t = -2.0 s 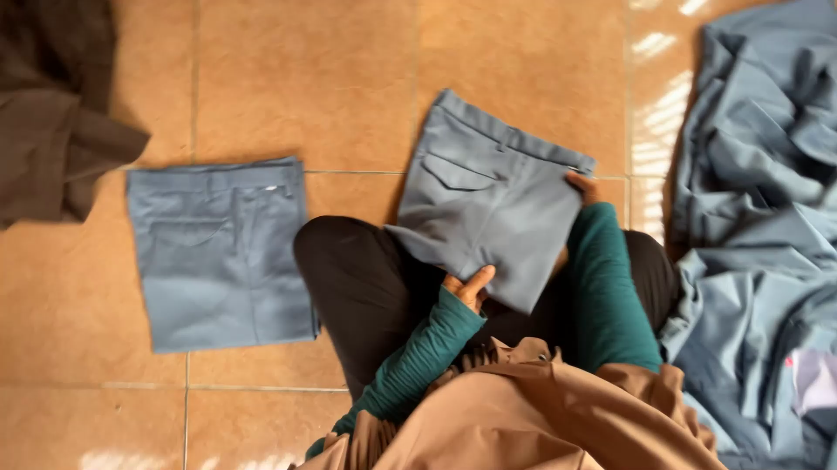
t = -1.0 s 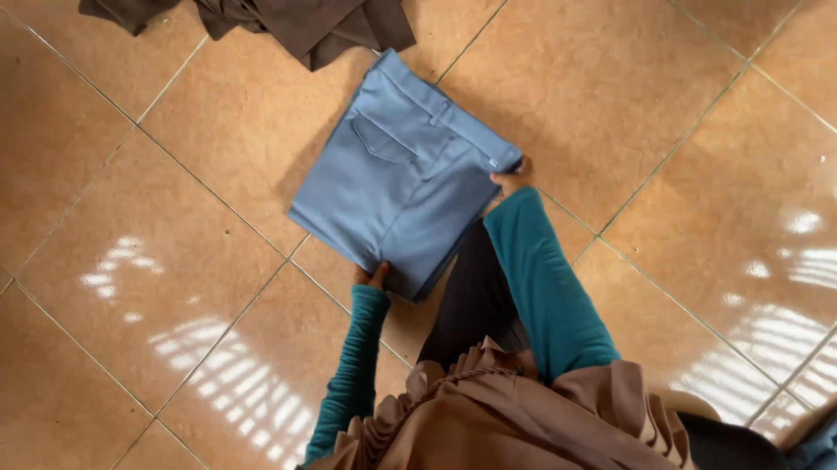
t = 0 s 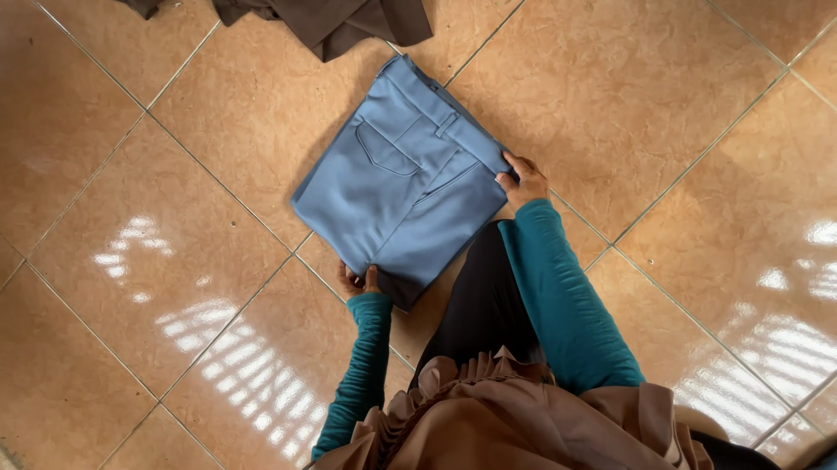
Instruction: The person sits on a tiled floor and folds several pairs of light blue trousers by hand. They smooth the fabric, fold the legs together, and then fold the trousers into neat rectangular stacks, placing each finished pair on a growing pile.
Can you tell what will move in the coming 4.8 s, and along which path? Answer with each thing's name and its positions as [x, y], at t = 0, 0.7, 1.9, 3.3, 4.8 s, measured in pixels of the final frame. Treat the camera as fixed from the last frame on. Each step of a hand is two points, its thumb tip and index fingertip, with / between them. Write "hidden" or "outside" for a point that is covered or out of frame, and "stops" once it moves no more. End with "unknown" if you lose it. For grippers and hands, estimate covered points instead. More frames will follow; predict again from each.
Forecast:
light blue trousers: [403, 180] outside stops
left hand: [376, 262]/[339, 257] [476, 192]/[458, 161] [549, 190]/[531, 155] outside outside
right hand: [497, 176]/[503, 152] [484, 186]/[489, 148] [558, 196]/[578, 166] outside outside

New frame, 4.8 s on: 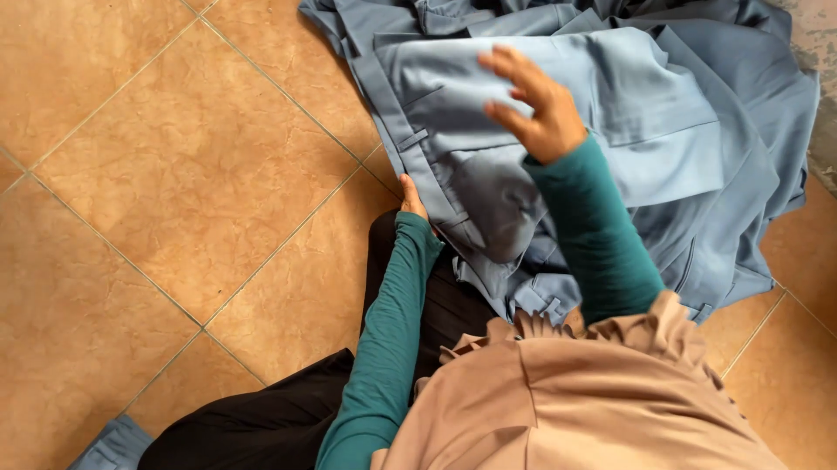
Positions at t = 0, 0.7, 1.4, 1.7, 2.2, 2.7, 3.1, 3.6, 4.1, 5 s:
light blue trousers: [549, 131] [555, 130] [510, 134] [506, 135] [428, 161] [358, 195] [347, 202] [307, 216] [263, 241] [224, 263]
left hand: [399, 175]/[416, 188] [376, 183]/[391, 167] [351, 206]/[335, 202] [361, 186]/[342, 208] [257, 244]/[252, 265] [129, 388]/[162, 400] [230, 289]/[276, 280] [157, 335]/[187, 317] [150, 380]/[145, 404] [239, 306]/[231, 297]
right hand: [488, 107]/[485, 59] [530, 99]/[539, 91] [419, 220]/[404, 200] [448, 220]/[436, 196] [401, 197]/[399, 196] [312, 277]/[290, 271] [299, 298]/[284, 282] [312, 278]/[294, 274] [318, 282]/[296, 277] [340, 221]/[330, 209]

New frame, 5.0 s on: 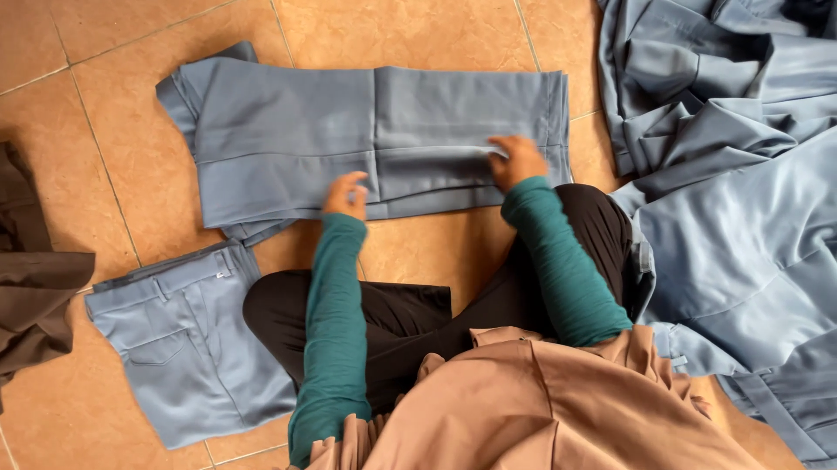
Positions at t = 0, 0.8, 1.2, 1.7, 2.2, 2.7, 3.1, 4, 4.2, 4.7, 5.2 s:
light blue trousers: [373, 141] [381, 135] [385, 138] [388, 139] [388, 138] [429, 134] [434, 123] [359, 130] [362, 125] [442, 115] [423, 134]
left hand: [363, 187]/[364, 175] [370, 186]/[372, 179] [393, 203]/[390, 202] [397, 213]/[394, 208] [397, 215]/[394, 203] [437, 215]/[438, 186] [487, 183]/[483, 160] [366, 153]/[361, 159] [377, 154]/[362, 161] [423, 167]/[403, 149] [487, 246]/[482, 205]
right hand: [491, 157]/[490, 141] [550, 137]/[566, 120] [559, 143]/[572, 123] [556, 150]/[582, 124] [546, 141]/[562, 128] [630, 97]/[618, 91] [637, 61]/[632, 60] [493, 151]/[521, 134] [510, 128]/[519, 118] [612, 97]/[615, 67] [504, 69]/[508, 55]

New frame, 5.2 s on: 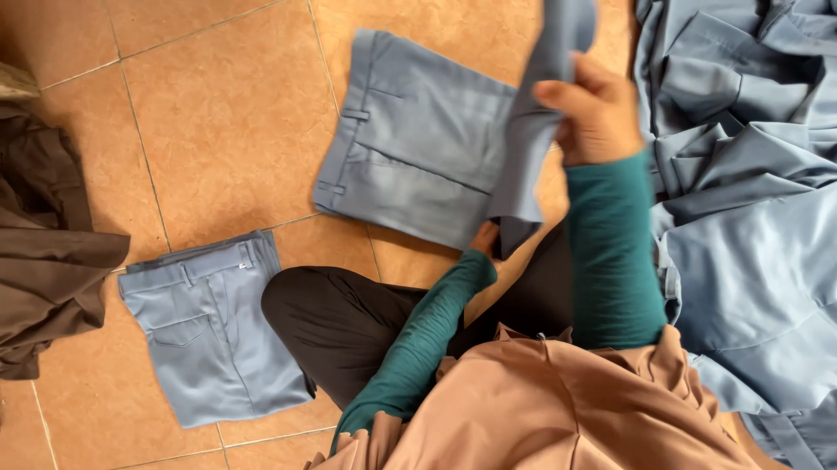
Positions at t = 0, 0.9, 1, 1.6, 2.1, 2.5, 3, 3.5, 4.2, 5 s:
light blue trousers: [451, 144] [460, 159] [458, 157] [457, 164] [442, 148] [444, 150] [382, 214] [406, 167] [428, 152] [431, 154]
left hand: [507, 257]/[505, 215] [401, 184]/[389, 174] [392, 179]/[370, 169] [364, 182]/[362, 184] [379, 202]/[351, 189] [403, 209]/[390, 208] [371, 250]/[341, 233] [448, 192]/[453, 196] [399, 226]/[382, 236] [417, 224]/[398, 244]
right hand: [538, 88]/[542, 75] [500, 208]/[502, 174] [498, 209]/[500, 175] [496, 218]/[501, 185] [520, 174]/[525, 136] [481, 253]/[477, 192] [483, 239]/[449, 207] [468, 222]/[487, 189] [500, 183]/[511, 154] [499, 91]/[520, 89]

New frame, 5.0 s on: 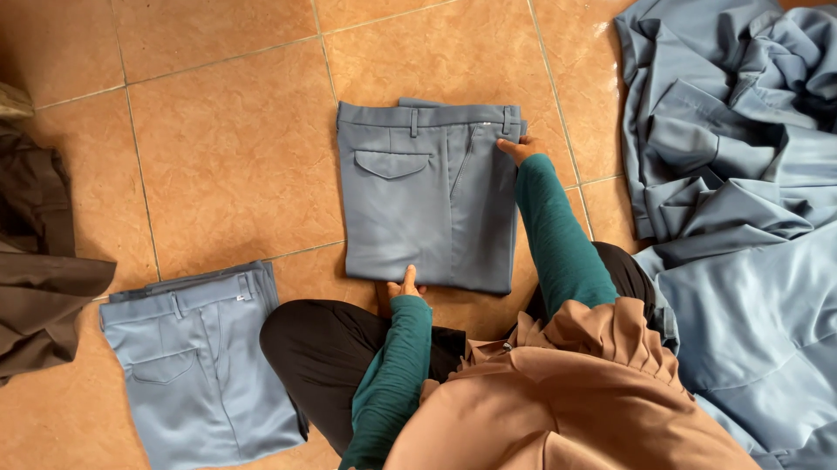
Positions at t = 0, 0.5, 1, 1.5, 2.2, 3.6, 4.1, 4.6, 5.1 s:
light blue trousers: [429, 196] [448, 188] [444, 184] [437, 185] [417, 229] [136, 414] [475, 324] stops
left hand: [414, 263]/[393, 281] [415, 264]/[404, 278] [423, 263]/[413, 272] [434, 255]/[408, 258] [370, 292]/[357, 278] [213, 400]/[175, 410] [216, 341]/[181, 342] [324, 252]/[293, 238] [440, 216]/[417, 191]
right hand: [495, 141]/[513, 140] [521, 153]/[535, 150] [429, 245]/[424, 214] [519, 195]/[546, 173] [509, 185]/[505, 185] [244, 290]/[236, 256] [232, 318]/[212, 285] [363, 237]/[368, 201] [488, 201]/[508, 170]

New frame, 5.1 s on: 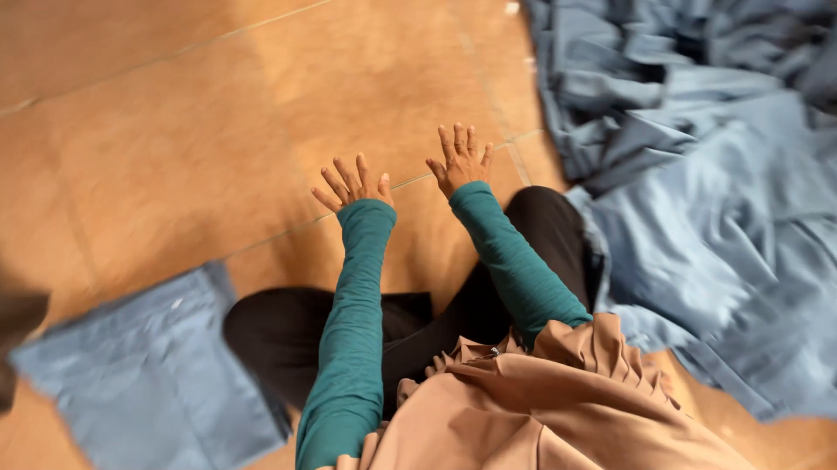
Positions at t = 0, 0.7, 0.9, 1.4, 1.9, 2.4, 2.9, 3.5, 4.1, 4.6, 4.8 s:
light blue trousers: [706, 228] [706, 228] [706, 228] [690, 215] [693, 160] [624, 140] [628, 141] [633, 136] [536, 135] [536, 147] [485, 148]
left hand: [383, 176]/[358, 157] [600, 218]/[594, 196] [598, 209]/[589, 181] [598, 201]/[606, 172] [578, 133]/[581, 140] [475, 160]/[468, 154] [450, 150]/[440, 132] [469, 125]/[458, 130] [353, 158]/[347, 178] [324, 169]/[324, 184] [260, 203]/[260, 217]
right hand: [427, 159]/[441, 127] [646, 244]/[669, 214] [615, 277]/[642, 231] [595, 262]/[612, 226] [698, 65]/[703, 60] [516, 158]/[518, 101] [540, 108]/[548, 101] [577, 82]/[584, 82] [427, 201]/[419, 171] [421, 198]/[407, 174] [422, 213]/[399, 190]

